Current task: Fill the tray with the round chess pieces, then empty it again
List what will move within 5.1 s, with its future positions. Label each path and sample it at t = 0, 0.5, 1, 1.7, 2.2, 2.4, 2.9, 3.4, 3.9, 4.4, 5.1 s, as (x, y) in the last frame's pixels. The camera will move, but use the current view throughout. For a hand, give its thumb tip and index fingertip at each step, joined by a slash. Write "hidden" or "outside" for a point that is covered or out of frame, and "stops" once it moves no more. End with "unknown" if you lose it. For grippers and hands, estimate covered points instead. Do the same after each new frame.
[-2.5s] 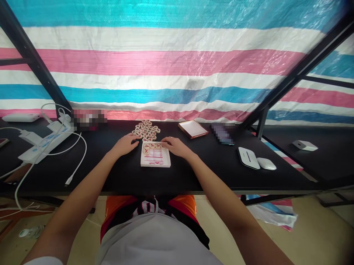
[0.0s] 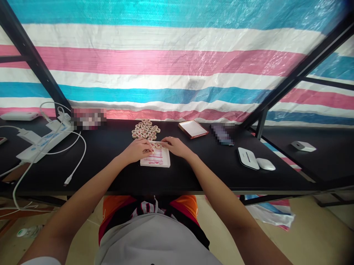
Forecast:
round wooden chess piece: hidden hidden hidden (134, 139) (134, 137) (133, 137) (133, 137) (140, 137) (154, 151) (156, 152) (157, 154)
left hand: (152, 152)/(152, 154) (142, 139)/(143, 139) (138, 140)/(140, 137) (139, 141)/(140, 137) (136, 139)/(136, 139) (136, 140)/(134, 140) (135, 140)/(134, 141) (143, 139)/(141, 136) (155, 155)/(155, 155) (156, 155)/(159, 157) (157, 158)/(159, 157)

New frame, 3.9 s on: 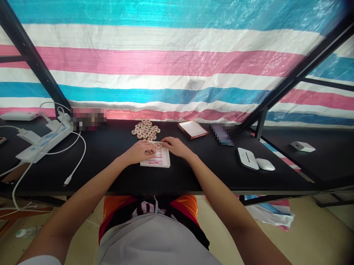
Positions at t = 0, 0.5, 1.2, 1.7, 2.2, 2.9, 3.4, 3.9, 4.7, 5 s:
left hand: (155, 155)/(155, 155) (156, 156)/(159, 157) (157, 158)/(159, 157) (155, 154)/(157, 153) (154, 151)/(155, 150) (141, 143)/(139, 143) stops

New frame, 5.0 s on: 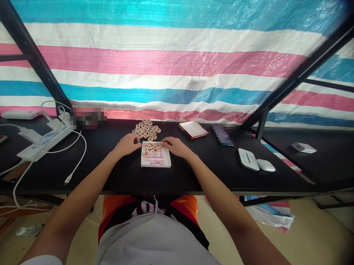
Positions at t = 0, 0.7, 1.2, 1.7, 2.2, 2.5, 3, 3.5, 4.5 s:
round wooden chess piece: hidden hidden hidden hidden hidden hidden (136, 139) (146, 142) (147, 147)
left hand: (139, 143)/(138, 144) (140, 145)/(137, 146) (140, 145)/(137, 145) (141, 142)/(138, 144) (142, 143)/(145, 139) (141, 142)/(143, 138) (137, 142)/(138, 142) (148, 144)/(146, 142) (150, 150)/(150, 148)

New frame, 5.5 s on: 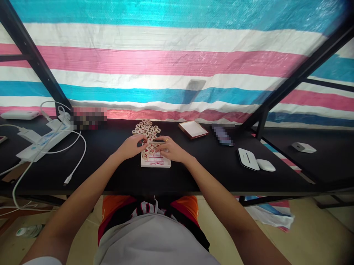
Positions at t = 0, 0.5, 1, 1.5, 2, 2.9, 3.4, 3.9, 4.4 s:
round wooden chess piece: (146, 143) (151, 154) stops
left hand: (148, 144)/(147, 143) (152, 158)/(152, 157) (152, 158)/(149, 159) (147, 143)/(145, 146) (144, 142)/(143, 143) (140, 139)/(144, 139) (138, 140)/(144, 137) stops

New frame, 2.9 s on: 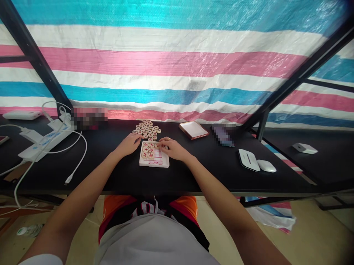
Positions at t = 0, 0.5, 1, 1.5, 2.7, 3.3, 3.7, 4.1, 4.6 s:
round wooden chess piece: hidden hidden hidden (144, 137) (157, 152) stops
left hand: (140, 139)/(144, 139) (139, 140)/(145, 138) (139, 141)/(144, 138) (140, 141)/(146, 136) (160, 157)/(160, 157) (158, 155)/(160, 154) (145, 138)/(145, 139) (140, 141)/(142, 138) (140, 141)/(141, 139)

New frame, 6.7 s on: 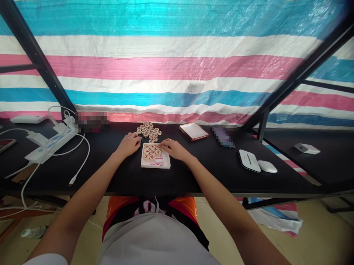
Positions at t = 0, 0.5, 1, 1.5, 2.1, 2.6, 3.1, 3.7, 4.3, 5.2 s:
round wooden chess piece: (139, 138) (138, 139) (143, 140) (158, 153) (159, 157) (157, 156) stops
left hand: (140, 142)/(142, 139) (139, 142)/(141, 140) (145, 142)/(146, 139) (158, 156)/(159, 154) (159, 158)/(162, 159) (159, 157)/(158, 159) (155, 164)/(158, 147) (148, 161)/(152, 143) stops
right hand: (162, 146)/(158, 147) (162, 143)/(158, 147) (161, 143)/(159, 149) (161, 144)/(158, 148) (161, 144)/(159, 149) (164, 144)/(158, 146) (162, 145)/(158, 146) (158, 159)/(155, 144) (164, 152)/(157, 145) (161, 151)/(156, 145)

